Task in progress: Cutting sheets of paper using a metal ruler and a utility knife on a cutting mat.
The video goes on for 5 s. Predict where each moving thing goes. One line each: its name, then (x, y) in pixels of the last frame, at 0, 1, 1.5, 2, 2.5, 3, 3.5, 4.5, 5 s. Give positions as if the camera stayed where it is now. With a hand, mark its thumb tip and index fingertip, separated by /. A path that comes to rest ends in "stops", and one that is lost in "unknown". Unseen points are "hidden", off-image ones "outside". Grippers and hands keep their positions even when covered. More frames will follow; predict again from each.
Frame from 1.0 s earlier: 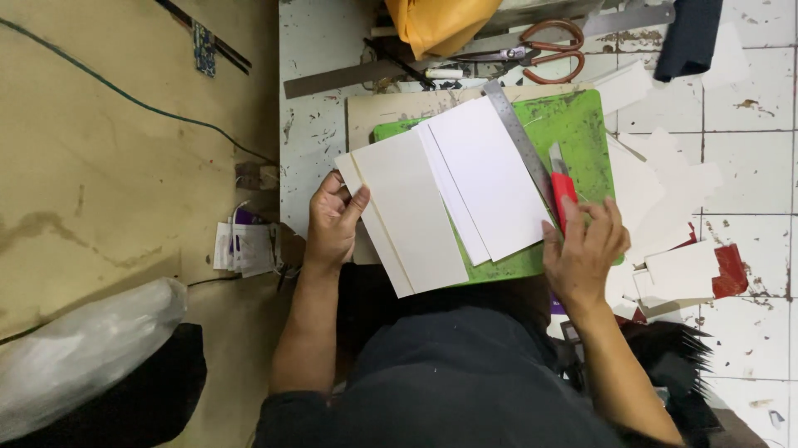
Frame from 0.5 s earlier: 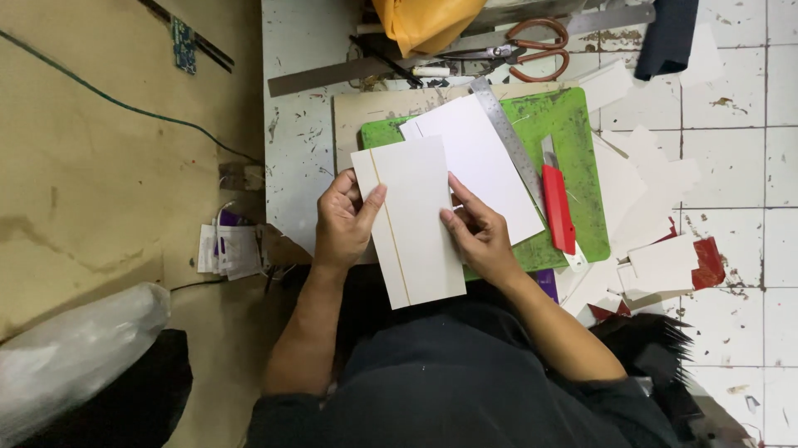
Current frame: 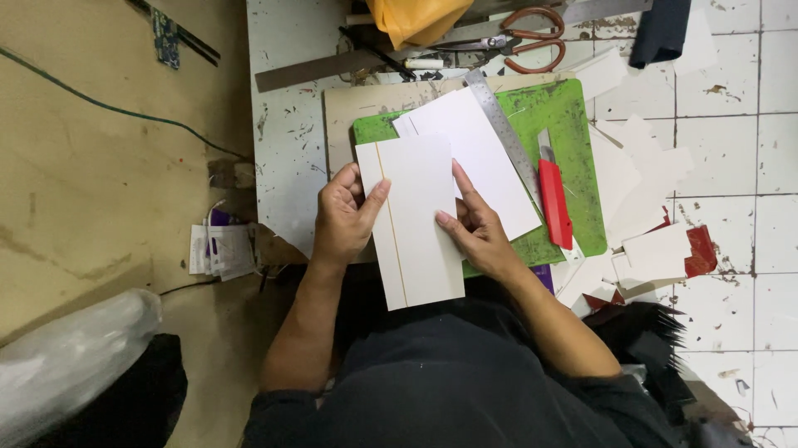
stack of cream paper cards: (410, 221) (415, 222) (415, 219) (424, 218) (432, 224) (516, 160) (517, 169) (484, 178) (726, 121)
single white paper sheet: hidden hidden hidden hidden hidden hidden hidden (448, 166) (424, 172)
yellow rubber band: (391, 227) (394, 227) (393, 224) (403, 224) (404, 229) (433, 213) (431, 193) stops
left hand: (391, 177)/(387, 172) (379, 164)/(383, 154) (375, 161)/(382, 147) (394, 179)/(396, 162) (376, 148)/(384, 147) (418, 200)/(417, 199) (427, 189)/(424, 159) (446, 207)/(448, 186) (392, 191)/(396, 210)
right hand: (440, 216)/(454, 161) (451, 223)/(462, 183) (454, 216)/(463, 178) (467, 209)/(472, 181) (468, 214)/(475, 184) (548, 168)/(569, 146) (552, 166)/(567, 142) (508, 192)/(506, 168) (739, 153)/(750, 134)

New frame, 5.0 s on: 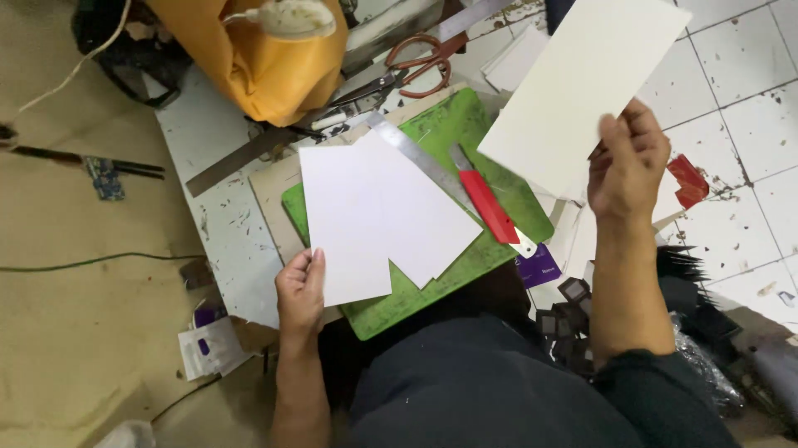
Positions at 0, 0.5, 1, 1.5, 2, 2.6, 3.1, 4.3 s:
stack of cream paper cards: (583, 93) outside (518, 57) stops
single white paper sheet: (345, 224) (346, 224) (345, 222) (322, 223) (306, 241) (342, 221) (338, 225) (363, 216)
stack of white paper sheets: (418, 209) (418, 209) (418, 209) (418, 209) (384, 199) (399, 207) (410, 213) (774, 198)
red utility knife: (485, 202) (485, 202) (485, 202) (473, 182) (485, 199) stops
left hand: (321, 252)/(332, 268) (324, 252)/(334, 253) (324, 249)/(333, 246) (303, 258)/(313, 257) (293, 280)/(305, 277) (323, 268)/(333, 266) (320, 265)/(333, 267) (353, 257)/(345, 274)
right hand: (606, 117)/(610, 97) outside (610, 6)/(607, 27) (459, 210)/(453, 183) (376, 267)/(387, 201) (401, 247)/(411, 191) (402, 228)/(400, 207) outside

